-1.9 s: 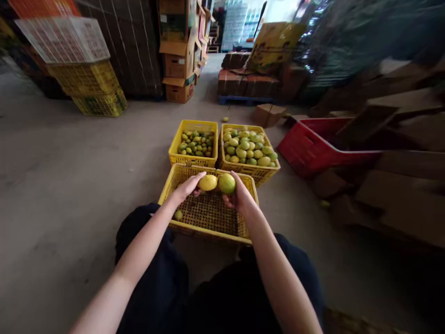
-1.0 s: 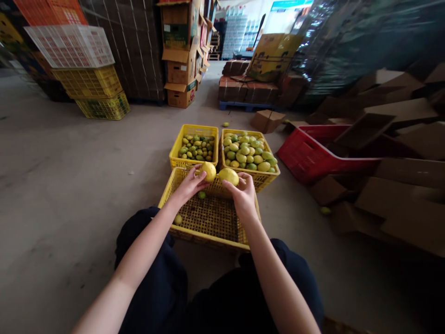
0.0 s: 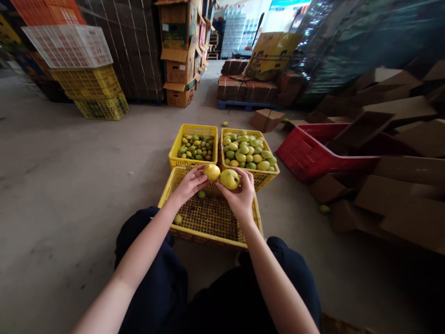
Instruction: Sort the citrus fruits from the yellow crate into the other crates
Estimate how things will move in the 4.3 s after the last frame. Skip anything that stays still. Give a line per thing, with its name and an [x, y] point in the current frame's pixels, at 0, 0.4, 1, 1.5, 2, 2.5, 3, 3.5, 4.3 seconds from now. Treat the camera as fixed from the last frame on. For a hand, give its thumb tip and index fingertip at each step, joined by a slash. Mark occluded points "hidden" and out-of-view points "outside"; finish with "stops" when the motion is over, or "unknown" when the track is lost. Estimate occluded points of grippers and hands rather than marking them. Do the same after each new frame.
yellow lemon: [212, 173] [212, 173] [205, 180] [203, 175] [205, 177] [193, 176] [196, 177] stops
large green-yellow lemon: [230, 179] [227, 181] [218, 191] [221, 185] [227, 179] [225, 184] stops
left hand: [207, 177]/[207, 166] [206, 176]/[206, 166] [204, 168]/[209, 182] [200, 169]/[206, 173] [200, 174]/[206, 170] [191, 166]/[201, 170] [194, 167]/[199, 167] [195, 165]/[205, 169] [192, 167]/[200, 169]
right hand: [219, 183]/[230, 169] [219, 185]/[228, 169] [217, 179]/[209, 193] [224, 176]/[219, 180] [231, 175]/[226, 172] [231, 175]/[228, 176] [225, 174]/[225, 179] [234, 171]/[225, 176] [233, 172]/[227, 176]

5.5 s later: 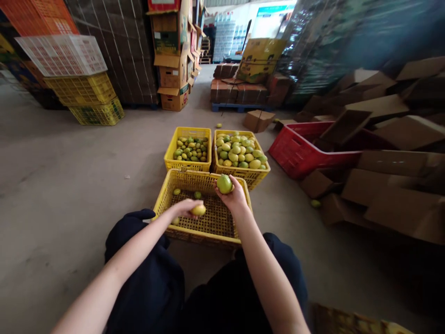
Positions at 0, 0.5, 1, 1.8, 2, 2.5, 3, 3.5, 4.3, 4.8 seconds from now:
yellow lemon: [199, 211] [198, 147] hidden hidden hidden hidden hidden hidden hidden hidden
large green-yellow lemon: [225, 184] [230, 185] [237, 209] hidden hidden hidden hidden hidden hidden hidden
yellowish-green lemon: [175, 221] [175, 221] [175, 221] [175, 221] [175, 221] [175, 221] [175, 220] [211, 188] [246, 207] [240, 197]
left hand: [200, 198]/[203, 202] [181, 139]/[184, 144] [173, 196]/[173, 198] [168, 199]/[171, 192] [169, 198]/[170, 191] [170, 196]/[170, 186] [171, 195]/[171, 185] [169, 192]/[170, 183] [203, 199]/[196, 193] [199, 189]/[199, 189]
right hand: [229, 176]/[224, 176] [234, 177]/[229, 177] [238, 201]/[234, 201] [229, 140]/[230, 142] [226, 139]/[228, 141] [200, 215]/[197, 214] [173, 225]/[174, 217] [205, 194]/[212, 188] [237, 212]/[245, 203] [235, 201]/[242, 193]

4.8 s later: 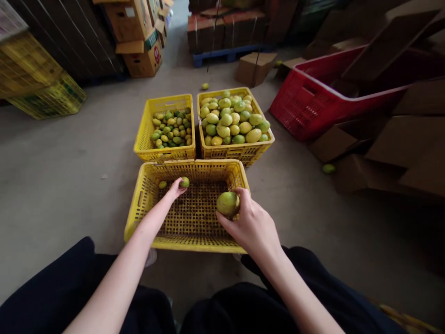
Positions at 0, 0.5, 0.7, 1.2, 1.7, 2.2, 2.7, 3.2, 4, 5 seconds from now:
yellowish-green lemon: [228, 204] [180, 194] [167, 198] [171, 195] [176, 185] [177, 194] [184, 181] [166, 179] [139, 176] [98, 216]
bumpy green lemon: [184, 183] [112, 170] [119, 200] [129, 188] [148, 176] [132, 180] [141, 189] [156, 204] [166, 182] [172, 209]
left hand: [184, 181]/[185, 180] [102, 155]/[110, 152] [110, 181]/[113, 179] [121, 172]/[123, 169] [135, 172]/[145, 162] [116, 168]/[130, 163] [130, 178]/[141, 160] [153, 183]/[154, 181] [139, 171]/[139, 161] [94, 190]/[108, 205]
right hand: [222, 211]/[231, 195] [174, 222]/[190, 176] [164, 211]/[171, 177] [173, 175]/[165, 177] [183, 170]/[174, 176] [176, 175]/[173, 180] [191, 166]/[184, 162] [135, 225]/[145, 194] [174, 190]/[173, 175] [174, 184]/[159, 192]

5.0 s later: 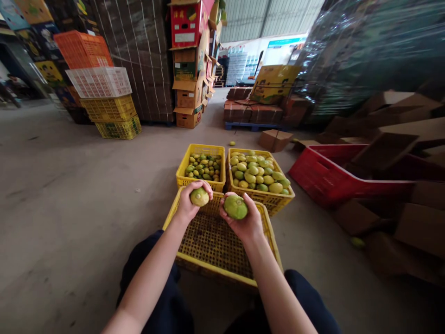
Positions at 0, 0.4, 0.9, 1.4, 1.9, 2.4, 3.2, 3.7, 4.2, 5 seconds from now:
yellowish-green lemon: [200, 197] [202, 195] [203, 193] [200, 193] [205, 192] [203, 187] [209, 181] [204, 176] [203, 184] [206, 184]
bumpy green lemon: [236, 207] [234, 209] [230, 202] [230, 202] [233, 202] [236, 199] [235, 190] [236, 187] [235, 190] [233, 195]
left hand: [201, 183]/[206, 192] [202, 178]/[207, 188] [201, 183]/[203, 182] [197, 182]/[204, 184] [200, 186]/[210, 188] [211, 187]/[201, 182] [213, 186]/[205, 174] [199, 180]/[202, 172] [198, 176]/[208, 175] [211, 186]/[204, 179]
right hand: [241, 193]/[229, 195] [236, 196]/[230, 197] [237, 196]/[231, 189] [235, 191]/[230, 194] [239, 196]/[228, 194] [228, 199]/[240, 193] [230, 196]/[241, 186] [243, 194]/[243, 190] [243, 191]/[236, 186] [231, 194]/[238, 191]

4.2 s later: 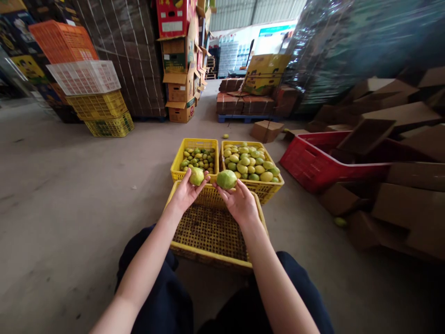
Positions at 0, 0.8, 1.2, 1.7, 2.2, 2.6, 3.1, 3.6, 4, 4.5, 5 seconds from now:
yellowish-green lemon: [196, 176] [199, 176] [200, 176] [200, 177] [199, 175] [200, 173] [202, 174] [201, 175] [200, 177] [199, 187] [200, 188]
bumpy green lemon: [227, 180] [225, 185] [226, 185] [228, 185] [228, 186] [228, 182] [227, 180] [228, 183] [229, 188] [227, 194] [232, 197]
left hand: [191, 169]/[201, 168] [203, 177]/[197, 171] [202, 177]/[198, 171] [201, 175]/[198, 172] [195, 172]/[200, 173] [194, 174]/[199, 168] [194, 172]/[202, 169] [195, 171]/[202, 170] [192, 172]/[200, 170] [197, 177]/[202, 177] [196, 178]/[206, 178]
right hand: [233, 180]/[227, 176] [222, 184]/[230, 181] [222, 188]/[229, 183] [224, 187]/[231, 182] [224, 187]/[230, 182] [227, 187]/[232, 179] [235, 185]/[234, 183] [233, 184]/[231, 176] [237, 185]/[231, 181] [232, 183]/[228, 186] [236, 183]/[229, 186]

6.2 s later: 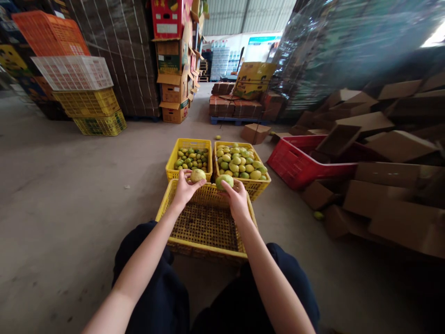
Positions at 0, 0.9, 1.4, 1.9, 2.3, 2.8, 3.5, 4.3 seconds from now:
yellowish-green lemon: [198, 176] [201, 172] [193, 176] [192, 178] [181, 181] [182, 179] [184, 180] [185, 181]
bumpy green lemon: [225, 183] [224, 176] [227, 185] [219, 186] [219, 188] [224, 191] [232, 191] [235, 196]
left hand: [204, 180]/[192, 172] [196, 172]/[200, 171] [190, 166]/[199, 173] [187, 172]/[194, 171] [177, 174]/[185, 173] [178, 172]/[179, 169] [183, 171]/[181, 169] [180, 175]/[180, 174]
right hand: [223, 182]/[229, 180] [230, 182]/[232, 177] [234, 177]/[227, 180] [223, 177]/[218, 179] [221, 178]/[218, 181] [228, 181]/[225, 183] [236, 180]/[234, 180] [238, 186]/[236, 185]

